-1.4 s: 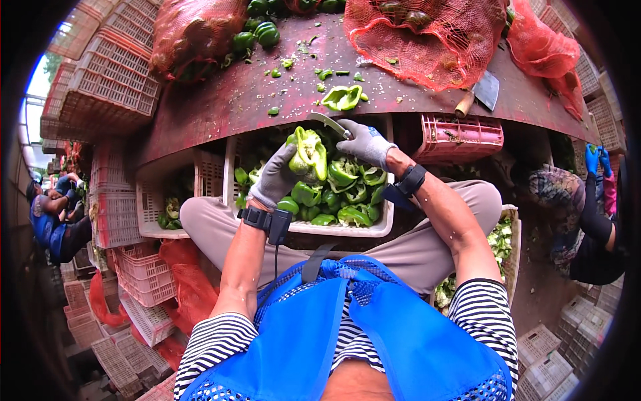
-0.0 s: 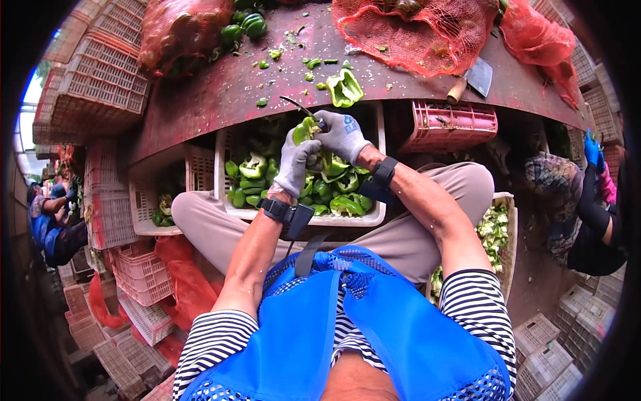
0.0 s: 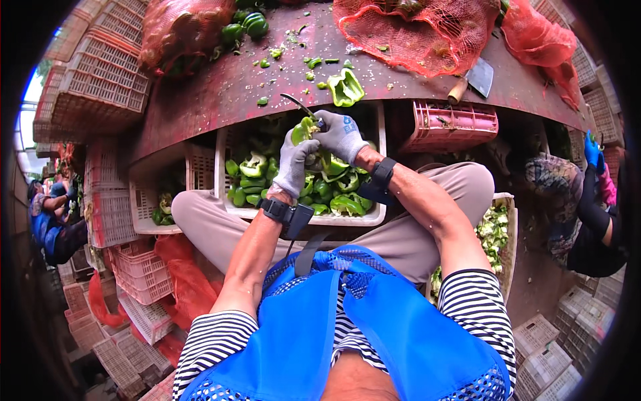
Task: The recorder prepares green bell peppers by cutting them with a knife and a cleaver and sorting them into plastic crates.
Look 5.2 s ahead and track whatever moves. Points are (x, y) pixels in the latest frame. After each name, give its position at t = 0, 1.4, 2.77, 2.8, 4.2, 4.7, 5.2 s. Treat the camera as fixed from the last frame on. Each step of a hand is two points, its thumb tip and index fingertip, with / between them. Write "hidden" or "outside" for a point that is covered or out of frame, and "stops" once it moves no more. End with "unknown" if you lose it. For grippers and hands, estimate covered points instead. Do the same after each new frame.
curved knife with wooden handle: (303, 108) (422, 43) (532, 70) (527, 72) (488, 56) (341, 86) (333, 101)
large red mesh sack of peppers: (415, 30) (415, 30) outside outside (421, 8) stops
hollow green pepper half: (346, 88) (337, 107) hidden hidden hidden hidden hidden
green bell pepper: hidden hidden hidden hidden (418, 29) (329, 75) (310, 91)
left hand: (316, 144)/(308, 128) (324, 103)/(327, 97) (420, 62)/(415, 58) (426, 56)/(421, 51) (429, 24)/(424, 27) (303, 68)/(327, 70) (295, 93)/(304, 86)
right hand: (308, 135)/(311, 123) (399, 59)/(401, 56) (513, 59)/(510, 54) (508, 55)/(507, 52) (469, 58)/(471, 60) (353, 101)/(357, 70) (339, 112)/(339, 75)

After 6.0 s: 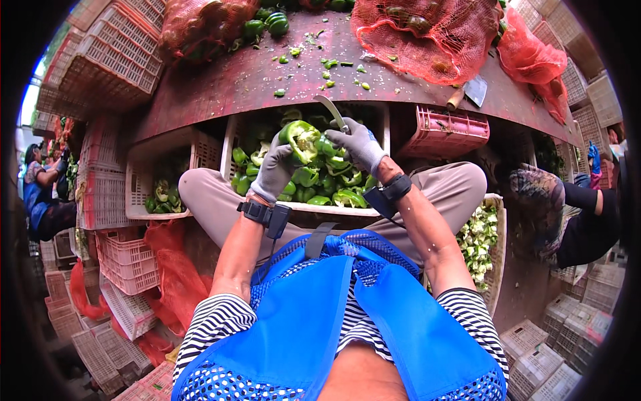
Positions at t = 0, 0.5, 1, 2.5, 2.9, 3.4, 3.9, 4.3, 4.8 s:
curved knife with wooden handle: (337, 116) (304, 117) (329, 118) (507, 215) (531, 194) (472, 83) (463, 85) (463, 82) (385, 74)
large red mesh sack of peppers: (425, 35) (425, 35) (425, 35) (425, 35) (425, 35) (425, 35) (431, 18) (427, 25) (427, 25)
green bell pepper: (302, 141) (303, 137) (320, 136) hidden hidden hidden hidden hidden hidden
green bell pepper: hidden hidden hidden hidden hidden hidden hidden (416, 52) (366, 68)
left hand: (288, 145)/(299, 128) (305, 147)/(308, 125) (318, 149)/(325, 131) (346, 176)/(349, 166) (382, 102)/(384, 96) (397, 50)/(394, 45) (423, 37)/(418, 23) (416, 56)/(410, 42) (360, 67)/(368, 65)
right hand: (326, 135)/(334, 133) (315, 156)/(319, 131) (333, 144)/(333, 130) (493, 229)/(498, 224) (516, 193)/(515, 188) (457, 75)/(453, 76) (447, 85)/(441, 85) (446, 80)/(441, 80) (390, 91)/(401, 63)

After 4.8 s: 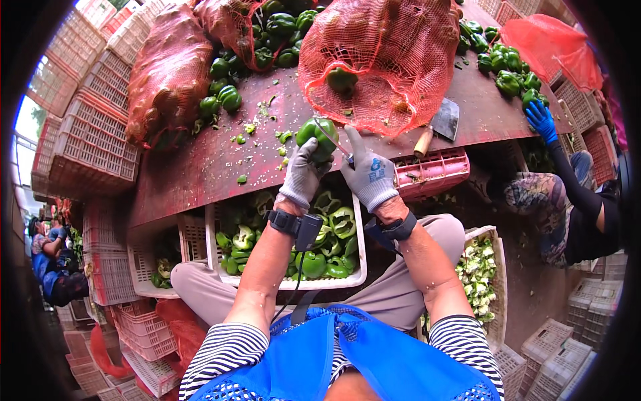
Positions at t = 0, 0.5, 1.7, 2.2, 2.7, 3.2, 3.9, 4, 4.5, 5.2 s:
curved knife with wooden handle: (335, 143) hidden (261, 204) (303, 185) (292, 193) (271, 225) (277, 209) (279, 201) (306, 218) (362, 166)
green bell pepper: (317, 138) (305, 162) (266, 219) (263, 218) (289, 211) (283, 227) (284, 224) (286, 216) (277, 213) hidden
left hand: (310, 140)/(319, 134) (304, 174)/(310, 164) (266, 232)/(260, 214) (244, 239)/(252, 216) (258, 224)/(240, 198) (275, 210)/(285, 204) (270, 217)/(278, 204) (272, 216)/(278, 202) (264, 217)/(269, 196) (268, 197)/(258, 184)
right hand: (345, 161)/(350, 126) (326, 175)/(323, 134) (275, 233)/(274, 195) (288, 207)/(289, 202) (297, 212)/(296, 214) (295, 238)/(279, 218) (283, 229)/(284, 218) (285, 225)/(287, 215) (294, 193)/(290, 193) (482, 275)/(488, 265)

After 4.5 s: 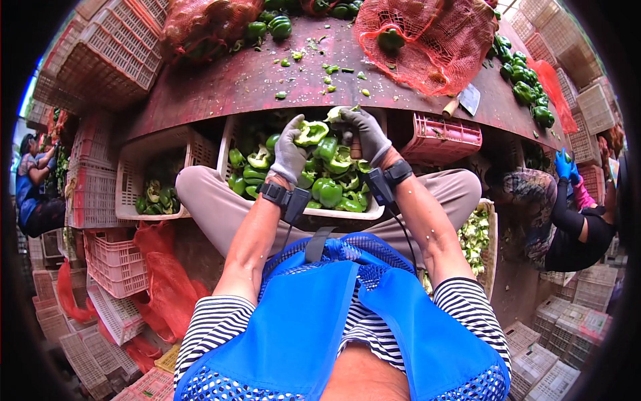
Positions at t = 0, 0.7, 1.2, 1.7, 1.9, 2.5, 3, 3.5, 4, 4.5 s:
curved knife with wooden handle: (348, 135) (409, 102) (447, 83) (418, 80) (396, 79) (363, 90) (328, 135) (336, 150) (305, 130) (307, 153)
green bell pepper: (391, 41) (391, 41) (391, 42) (378, 56) (363, 74) (356, 83) (316, 124) (306, 156) (303, 142) (310, 142)
left hand: (298, 132)/(305, 116) (300, 119)/(291, 107) (395, 54)/(391, 32) (366, 43)/(372, 48) (347, 64)/(354, 66) (340, 81)/(347, 79) (306, 125)/(311, 118) (289, 154)/(299, 152) (298, 149)/(299, 135) (297, 133)/(316, 133)
right hand: (343, 109)/(337, 110) (479, 242)/(484, 235) (434, 79)/(428, 77) (411, 89)/(419, 77) (393, 91)/(406, 66) (373, 110)/(380, 75) (332, 144)/(330, 111) (335, 161)/(336, 158) (313, 155)/(318, 139) (325, 157)/(320, 139)

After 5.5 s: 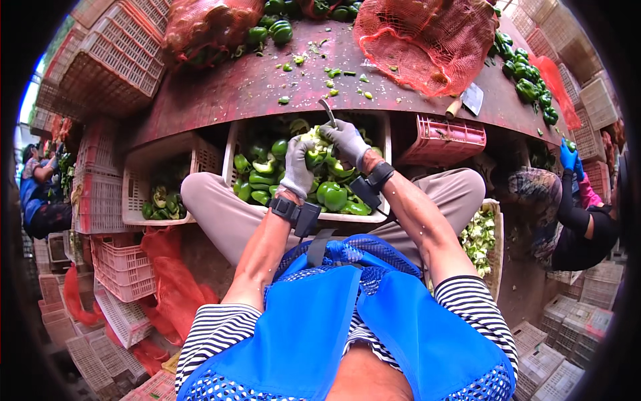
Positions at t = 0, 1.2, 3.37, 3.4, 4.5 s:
curved knife with wooden handle: (330, 116) hidden hidden hidden (503, 71)
large red mesh sack of peppers: (426, 42) (426, 42) (443, 1) (441, 0) (419, 18)
left hand: (311, 143)/(310, 133) (349, 194)/(353, 175) outside outside (299, 3)/(299, 5)
right hand: (320, 127)/(323, 131) (481, 240)/(482, 244) (502, 39)/(493, 37) (502, 43)/(494, 42) (492, 55)/(487, 58)

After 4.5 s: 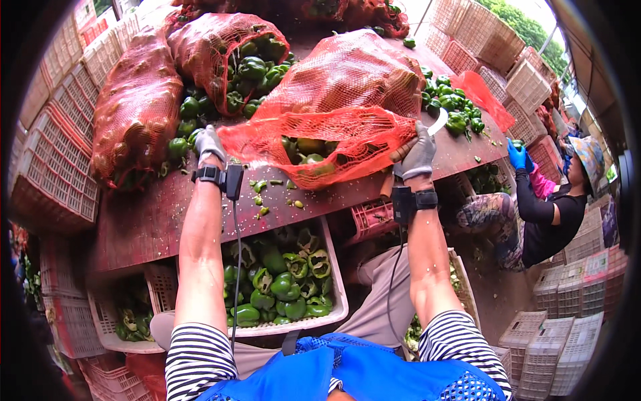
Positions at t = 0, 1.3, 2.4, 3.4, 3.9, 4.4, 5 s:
curved knife with wooden handle: (432, 129) (467, 155) (436, 146) (328, 193) (298, 206) (298, 206) hidden
cleaver with wooden handle: (391, 176) (391, 176) (391, 176) (391, 176) (391, 176) (343, 175) (265, 175)
large red mesh sack of peppers: (335, 105) (358, 108) (348, 133) stops
large green bell pepper: hidden hidden (287, 215) (220, 241) (214, 213) (231, 210) (233, 212)
left hand: (211, 108)/(212, 109) (325, 144)/(326, 135) (271, 214)/(280, 207) (206, 240)/(216, 234) (213, 208)/(193, 205) (238, 225)/(207, 206) (220, 213)/(213, 210)
right hand: (420, 122)/(414, 125) (458, 145)/(444, 145) (410, 153)/(414, 138) (289, 193)/(281, 184) (436, 152)/(441, 146) (398, 175)/(402, 168) (285, 225)/(282, 210)

